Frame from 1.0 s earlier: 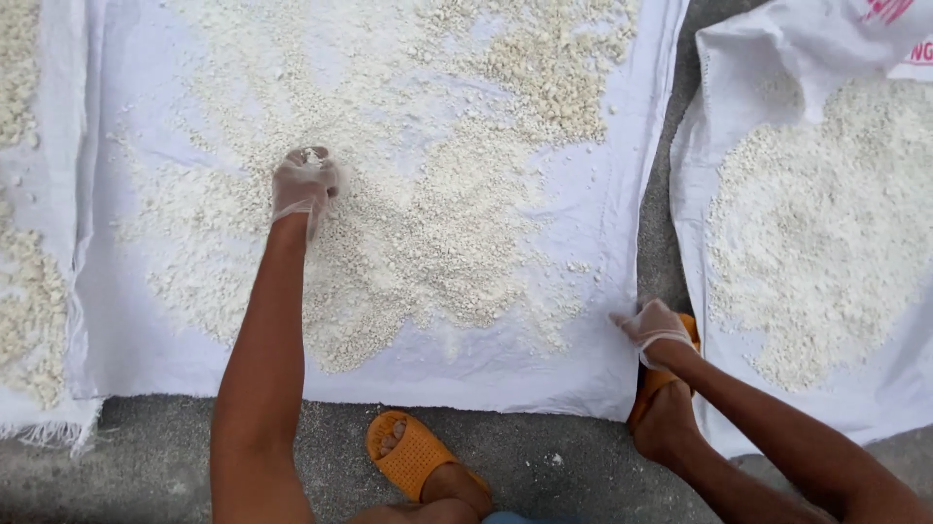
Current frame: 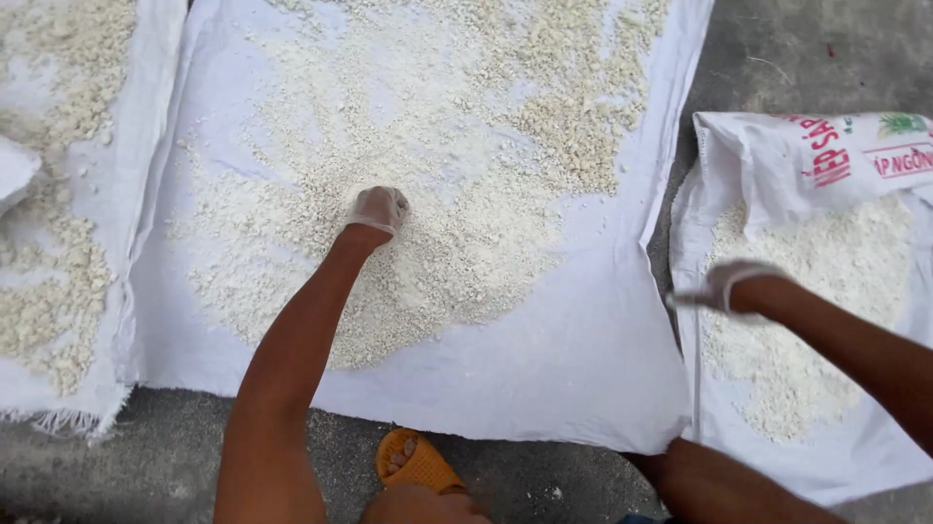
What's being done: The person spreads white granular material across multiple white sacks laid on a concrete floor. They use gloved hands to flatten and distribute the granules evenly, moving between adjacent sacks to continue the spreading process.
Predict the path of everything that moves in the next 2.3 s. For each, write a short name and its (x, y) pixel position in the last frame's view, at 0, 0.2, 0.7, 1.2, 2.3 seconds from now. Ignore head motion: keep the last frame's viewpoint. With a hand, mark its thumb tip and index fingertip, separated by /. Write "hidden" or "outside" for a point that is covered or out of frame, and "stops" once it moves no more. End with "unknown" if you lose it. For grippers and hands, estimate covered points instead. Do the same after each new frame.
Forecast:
pile of white granules: (386, 226) (393, 218) (402, 212) (396, 219) (412, 192)
left hand: (398, 213)/(404, 215) (440, 235)/(429, 230) (451, 226)/(448, 234) (444, 210)/(444, 213) (559, 104)/(545, 90)
right hand: (664, 303)/(708, 306) (620, 228)/(632, 216) (510, 219)/(509, 213) (526, 195)/(524, 194) (573, 104)/(559, 93)

